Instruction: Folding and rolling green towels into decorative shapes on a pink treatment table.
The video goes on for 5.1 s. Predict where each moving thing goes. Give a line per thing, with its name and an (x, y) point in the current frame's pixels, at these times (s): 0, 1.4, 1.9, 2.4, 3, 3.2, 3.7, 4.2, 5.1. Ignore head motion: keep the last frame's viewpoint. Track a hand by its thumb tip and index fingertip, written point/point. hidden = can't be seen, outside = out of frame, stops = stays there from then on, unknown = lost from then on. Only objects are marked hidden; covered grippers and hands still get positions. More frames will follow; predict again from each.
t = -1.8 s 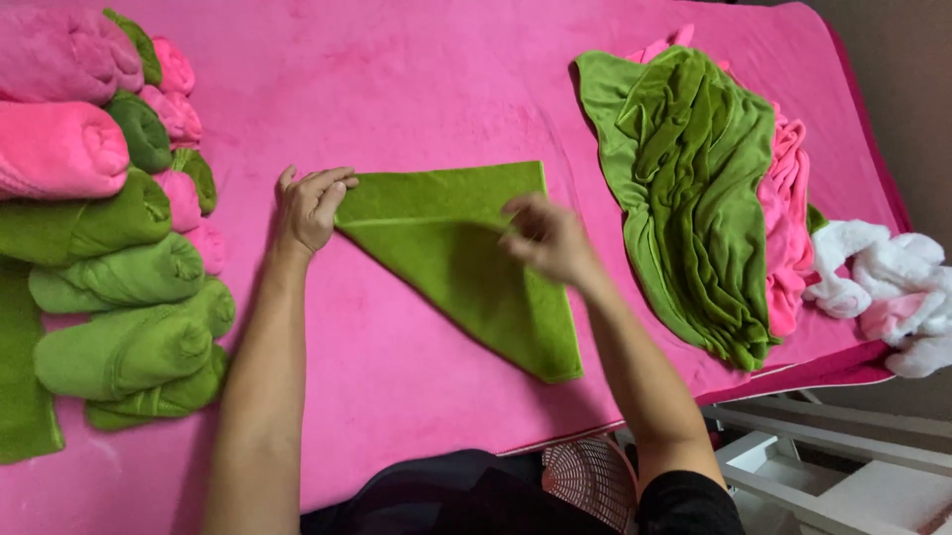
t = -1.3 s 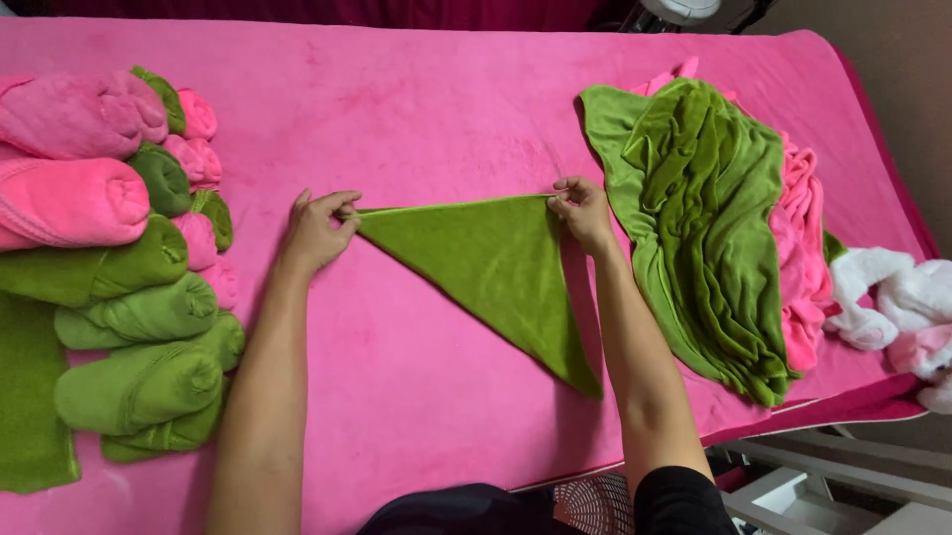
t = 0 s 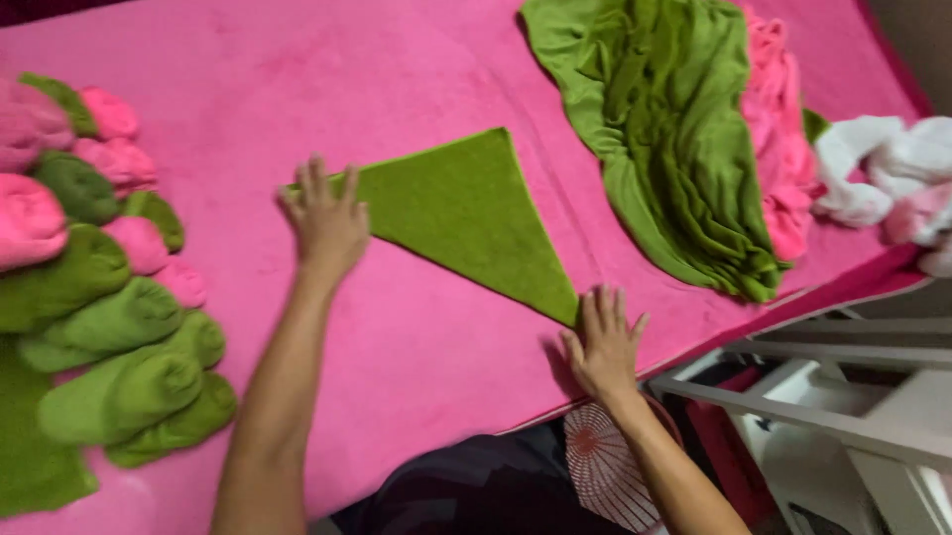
small green towel: (454, 208) (454, 208) (454, 208) (454, 208) (458, 210) (467, 212) (440, 220) (449, 230) (458, 238)
left hand: (368, 207)/(358, 171) (378, 224)/(354, 176) (384, 227)/(355, 174) (382, 230)/(352, 175) (441, 254)/(437, 210) (452, 248)/(447, 210) (453, 193)/(444, 191) (444, 225)/(424, 221) (442, 236)/(424, 234)
right hand: (556, 331)/(577, 292) (385, 217)/(390, 170) (418, 207)/(448, 154) (558, 284)/(577, 249) (487, 167)/(485, 133) (499, 159)/(497, 139) (483, 220)/(461, 183) (530, 231)/(512, 211) (560, 226)/(556, 214)

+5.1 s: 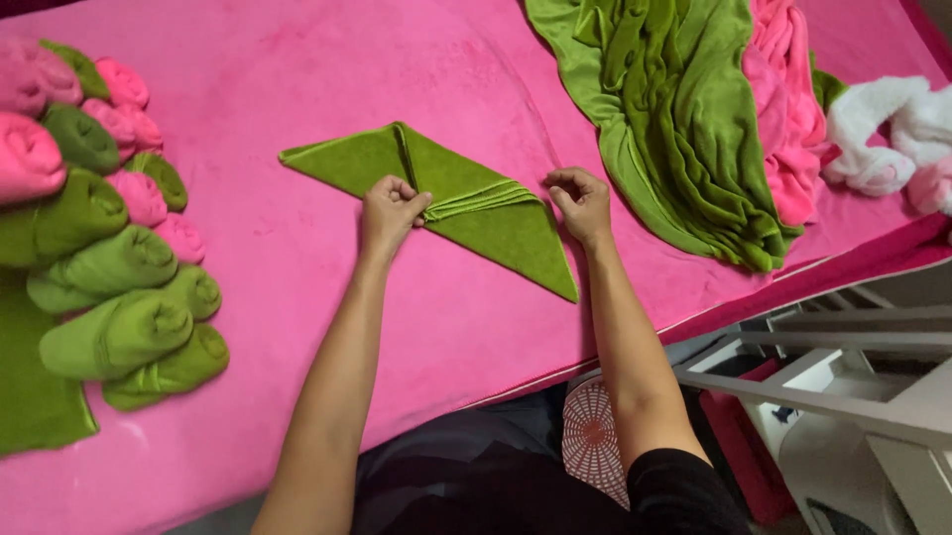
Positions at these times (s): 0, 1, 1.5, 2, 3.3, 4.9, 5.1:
small green towel: (446, 201) (444, 201) (441, 200) (445, 196) (431, 188) (442, 196) (430, 187)
left hand: (429, 198)/(412, 196) (431, 207)/(413, 197) (434, 208)/(418, 197) (434, 206)/(429, 187) (448, 210)/(434, 150) (446, 246)/(462, 184) (421, 232)/(441, 179)
right hand: (549, 188)/(545, 175) (545, 186)/(544, 174) (544, 183)/(543, 172) (544, 172)/(539, 165) (460, 213)/(480, 159) (538, 245)/(535, 241) (525, 224)/(521, 214)

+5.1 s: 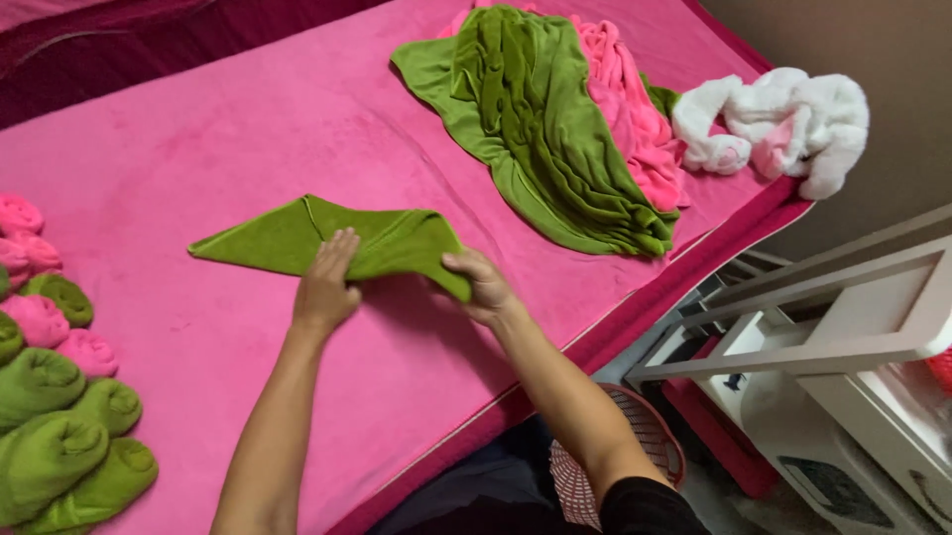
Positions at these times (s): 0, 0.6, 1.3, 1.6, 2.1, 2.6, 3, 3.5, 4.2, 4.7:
small green towel: (345, 245) (429, 349) (301, 302) (299, 300) (295, 295) (297, 291) (300, 294) (290, 275) stops
left hand: (349, 291)/(357, 237) (389, 390)/(385, 366) (323, 328)/(279, 323) (356, 381)/(318, 374) (354, 400)/(325, 388) (314, 406)/(316, 382) (329, 395)/(340, 350) (314, 329)/(306, 359) (306, 334)/(292, 332) (318, 334)/(311, 316)
right hand: (438, 259)/(433, 251) (439, 316)/(486, 328) (276, 297)/(270, 266) (208, 282)/(187, 233) (248, 213)/(249, 191) (392, 341)/(352, 327) (382, 345)/(357, 340) (370, 335)/(372, 322) (355, 319)/(374, 323) (354, 320)/(369, 318)

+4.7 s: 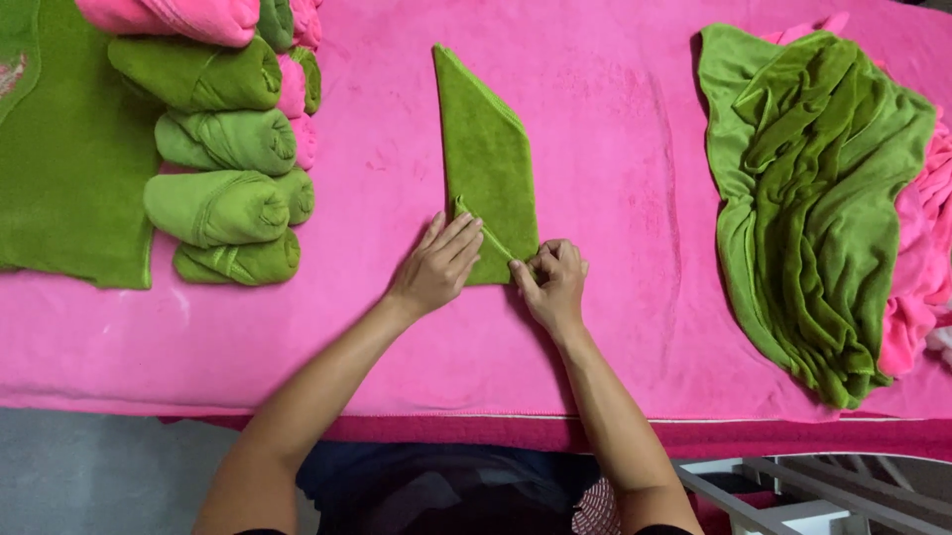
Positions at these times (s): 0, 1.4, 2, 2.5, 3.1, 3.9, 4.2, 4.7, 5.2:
small green towel: (488, 186) (488, 219) (485, 205) (484, 199) (484, 199) (481, 184) (480, 179) (479, 173) (472, 159)
left hand: (479, 254)/(485, 235) (457, 324)/(477, 295) (466, 280)/(470, 270) (458, 285)/(484, 267) (467, 281)/(479, 256) (462, 247)/(468, 230) (460, 234)/(466, 215) (463, 231)/(469, 205) (469, 214)/(468, 178)
right hand: (515, 263)/(528, 269) (507, 326)/(496, 307) (498, 280)/(491, 272) (498, 262)/(503, 261) (482, 283)/(472, 263) (467, 264)/(473, 236) (471, 239)/(471, 221) (468, 235)/(475, 205) (469, 193)/(478, 185)

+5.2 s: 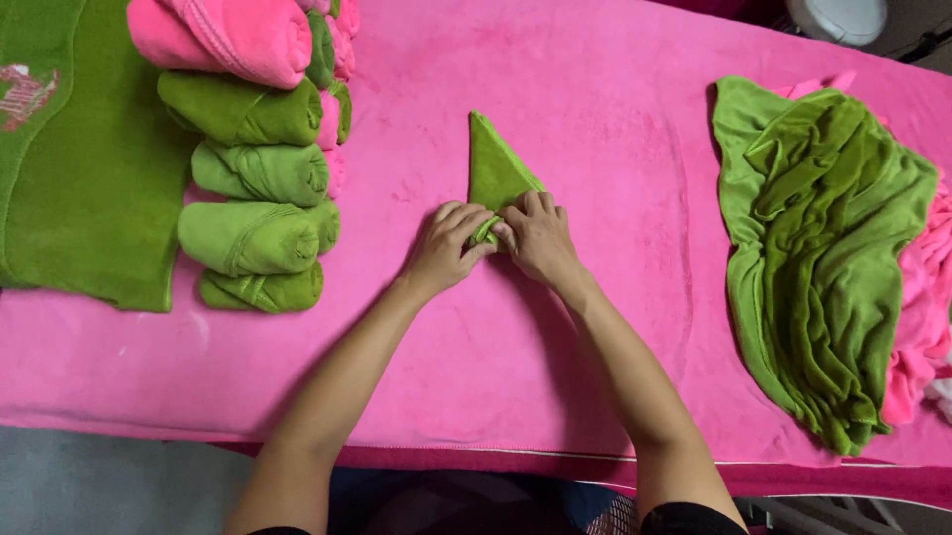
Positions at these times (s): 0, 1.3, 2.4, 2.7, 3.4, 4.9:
small green towel: (498, 193) (489, 167) (503, 321) (506, 299) (518, 299) (508, 294)
left hand: (494, 248)/(496, 213) (478, 203)/(474, 165) (505, 342)/(526, 290) (505, 318)/(528, 283) (504, 314)/(520, 300) (490, 325)/(506, 305)
right hand: (494, 226)/(502, 218) (497, 199)/(498, 159) (537, 335)/(550, 316) (529, 356)/(520, 318) (530, 330)/(522, 326) (514, 339)/(507, 338)

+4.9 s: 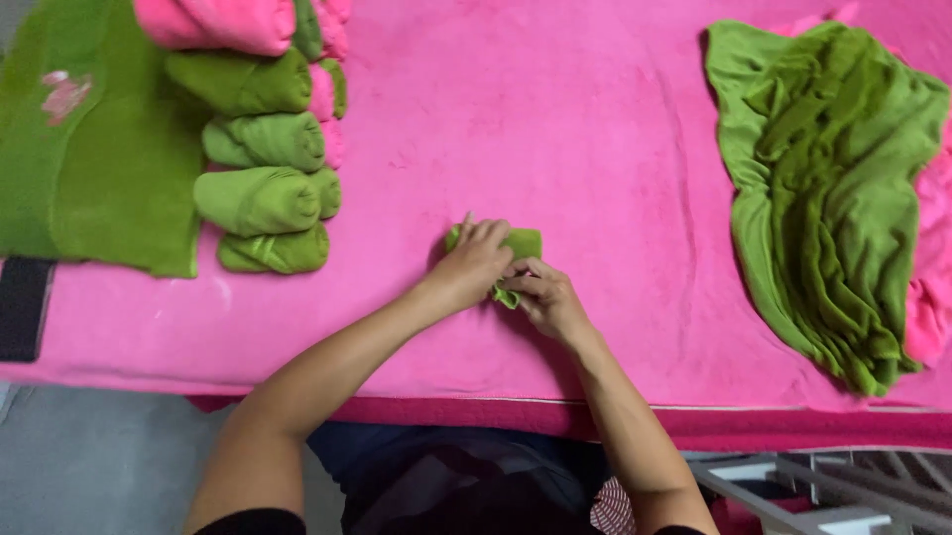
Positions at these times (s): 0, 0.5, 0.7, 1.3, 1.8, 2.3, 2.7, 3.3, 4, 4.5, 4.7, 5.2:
left hand: (490, 284)/(503, 263) (487, 281)/(505, 267) (485, 289)/(497, 275) (504, 273)/(495, 274) (493, 282)/(488, 273) (465, 287)/(483, 266) (474, 281)/(484, 270) (468, 277)/(483, 276) (472, 276)/(487, 277) (491, 283)/(493, 270) (501, 282)/(493, 268) (485, 263)/(493, 257)
right hand: (509, 291)/(501, 288) (509, 289)/(503, 285) (509, 285)/(504, 280) (504, 277)/(511, 274) (499, 276)/(499, 272) (492, 276)/(496, 272) (490, 277)/(492, 272) (488, 291)/(480, 268) (501, 289)/(497, 271) (509, 282)/(508, 271) (513, 283)/(517, 271) (506, 274)/(509, 262)

